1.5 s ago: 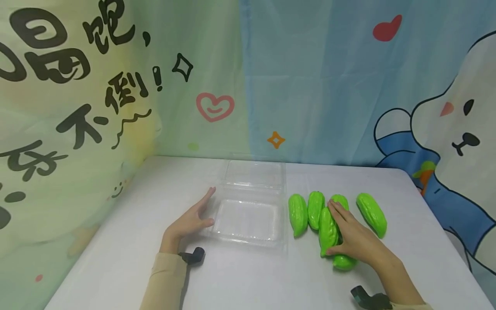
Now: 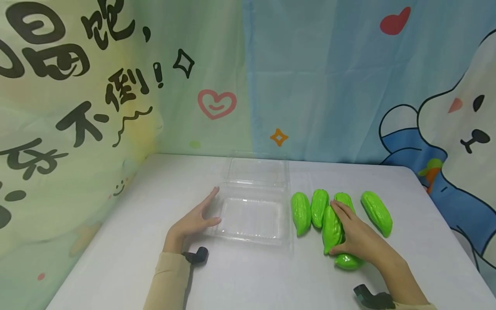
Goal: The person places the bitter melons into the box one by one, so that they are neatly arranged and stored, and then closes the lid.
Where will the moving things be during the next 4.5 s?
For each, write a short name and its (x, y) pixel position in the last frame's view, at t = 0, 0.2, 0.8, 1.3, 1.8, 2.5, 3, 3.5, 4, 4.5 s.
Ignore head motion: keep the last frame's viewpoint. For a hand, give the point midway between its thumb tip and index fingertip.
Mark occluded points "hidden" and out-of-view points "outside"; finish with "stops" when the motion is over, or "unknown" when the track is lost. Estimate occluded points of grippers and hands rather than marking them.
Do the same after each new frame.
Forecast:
green bitter melon: (332, 229) (332, 229) (334, 229) (335, 228) (336, 228) (333, 225) (328, 224) (322, 222) (316, 220) (310, 217)
right hand: (332, 224) (330, 225) (329, 228) (331, 228) (333, 227) (331, 225) (327, 224) (322, 222) (316, 219) (311, 216)

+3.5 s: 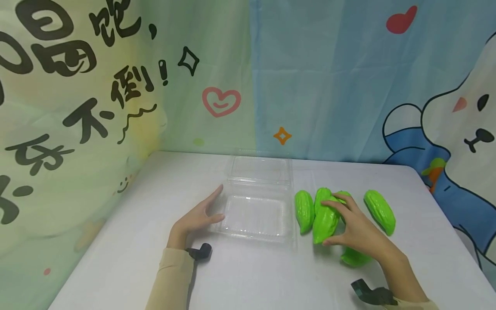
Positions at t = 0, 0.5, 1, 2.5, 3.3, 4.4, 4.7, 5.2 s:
green bitter melon: (326, 220) (320, 218) (314, 215) (293, 203) (272, 197) (246, 191) (244, 192) (243, 197)
right hand: (326, 220) (320, 217) (315, 215) (295, 203) (275, 196) (251, 188) (249, 190) (248, 194)

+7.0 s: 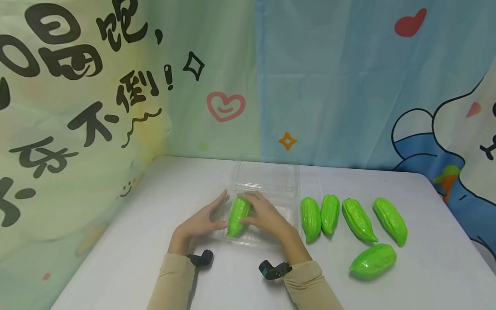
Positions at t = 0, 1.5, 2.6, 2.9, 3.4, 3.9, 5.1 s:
right hand: (245, 206) (244, 205) (244, 209) (243, 210) (245, 209) (248, 205) (311, 186)

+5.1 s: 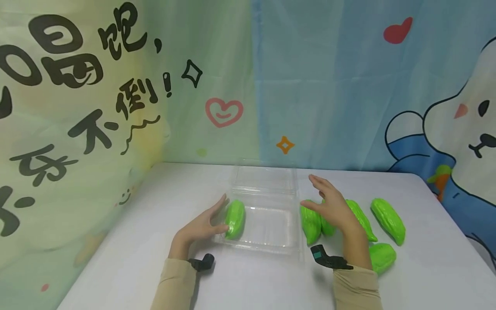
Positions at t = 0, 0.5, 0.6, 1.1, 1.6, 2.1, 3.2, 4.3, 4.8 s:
green bitter melon: (328, 220) (328, 220) (328, 220) (328, 220) (328, 220) (329, 216) hidden (333, 211) (334, 207)
right hand: (309, 188) (324, 196) (323, 198) (328, 203) (326, 207) (327, 209) unknown

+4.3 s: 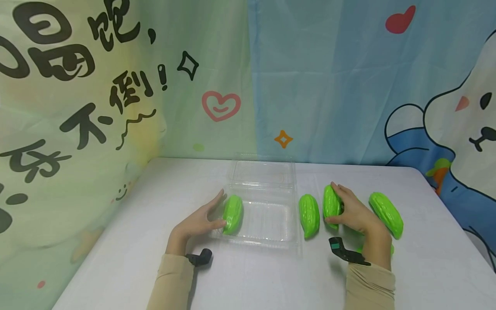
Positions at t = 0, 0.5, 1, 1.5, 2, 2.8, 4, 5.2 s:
green bitter melon: (332, 207) (333, 202) (324, 198) (313, 194) (296, 193) (278, 194) (262, 205) (253, 213)
right hand: (331, 199) (332, 195) (324, 192) (315, 189) (298, 188) (279, 189) (265, 200) (256, 207)

